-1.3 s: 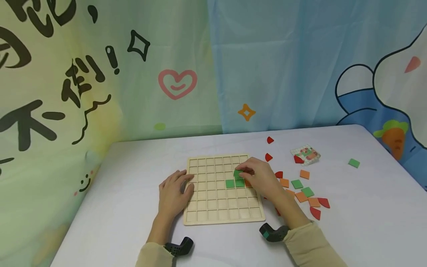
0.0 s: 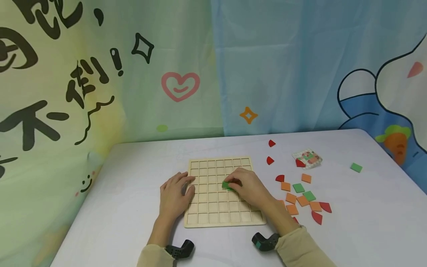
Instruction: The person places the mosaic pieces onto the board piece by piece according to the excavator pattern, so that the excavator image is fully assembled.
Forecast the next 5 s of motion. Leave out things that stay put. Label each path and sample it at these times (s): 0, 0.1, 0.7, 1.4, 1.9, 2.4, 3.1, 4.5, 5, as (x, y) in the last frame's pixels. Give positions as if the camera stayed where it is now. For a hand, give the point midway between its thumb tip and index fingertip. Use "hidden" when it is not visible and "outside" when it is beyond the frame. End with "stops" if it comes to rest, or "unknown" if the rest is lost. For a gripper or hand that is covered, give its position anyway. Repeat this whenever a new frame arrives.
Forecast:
green square tile: (298, 188) (298, 188) (298, 188) (298, 188) (298, 188) (298, 188) (293, 177) (230, 178) (222, 178)
right hand: (231, 183) (230, 183) (227, 185) (228, 186) (236, 185) (292, 181) (292, 179) (237, 175) (229, 176)

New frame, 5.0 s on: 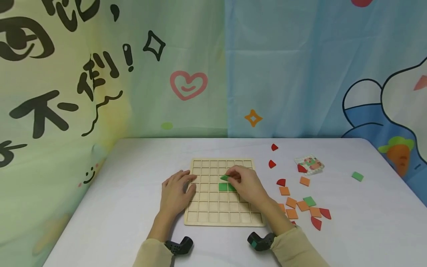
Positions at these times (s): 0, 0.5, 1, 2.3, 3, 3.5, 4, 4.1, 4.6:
right hand: (232, 176) (229, 175) (229, 175) (229, 175) (232, 177) (257, 162) (296, 164) (297, 167) (301, 167)

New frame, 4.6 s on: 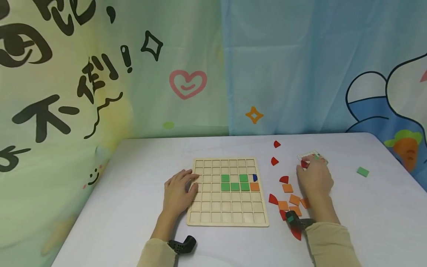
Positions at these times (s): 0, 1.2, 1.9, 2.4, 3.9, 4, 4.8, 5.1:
red quarter-circle tile: (304, 164) (299, 163) (246, 169) (234, 177) stops
right hand: (303, 163) (297, 163) (250, 166) (240, 173) (240, 176) (240, 175) (273, 164) (287, 172)

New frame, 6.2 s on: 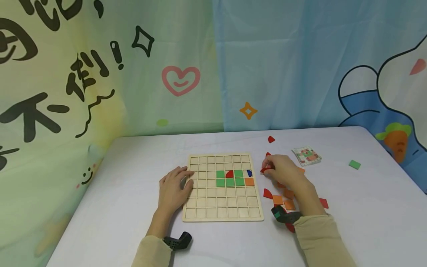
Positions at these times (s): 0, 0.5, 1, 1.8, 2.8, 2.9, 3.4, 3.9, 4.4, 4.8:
red quarter-circle tile: (266, 169) (223, 190) stops
orange square tile: (281, 185) (281, 185) (281, 185) (281, 185) (281, 185) (281, 185) (280, 181) (272, 177) (263, 176) (257, 172)
right hand: (266, 171) (227, 186) (226, 189) (227, 191) (255, 171) (268, 171) (283, 181) (275, 177) (268, 174) (263, 170)

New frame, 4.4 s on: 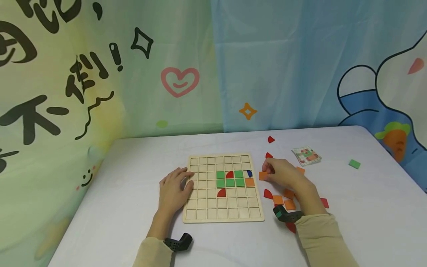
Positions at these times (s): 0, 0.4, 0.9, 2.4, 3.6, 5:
orange square tile: (263, 176) (257, 173) (234, 188) (231, 192) stops
orange square tile: (289, 194) (289, 194) (289, 194) (289, 194) (276, 178) (248, 187)
right hand: (268, 174) (263, 171) (240, 183) (271, 181) (276, 174) (252, 183)

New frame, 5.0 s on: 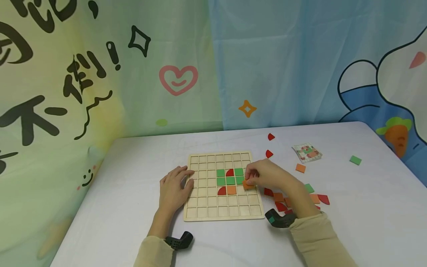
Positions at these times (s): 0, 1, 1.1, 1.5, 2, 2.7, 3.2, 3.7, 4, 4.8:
orange square tile: (248, 185) (241, 190) stops
red quarter-circle tile: (269, 154) (269, 154) (269, 154) (269, 154) (264, 157) (262, 165) (262, 168) (255, 171) (250, 183) (252, 189)
right hand: (252, 180) (245, 187) (245, 185) (265, 154) (266, 160) (264, 165) (261, 170) (257, 172) (254, 179) (253, 183)

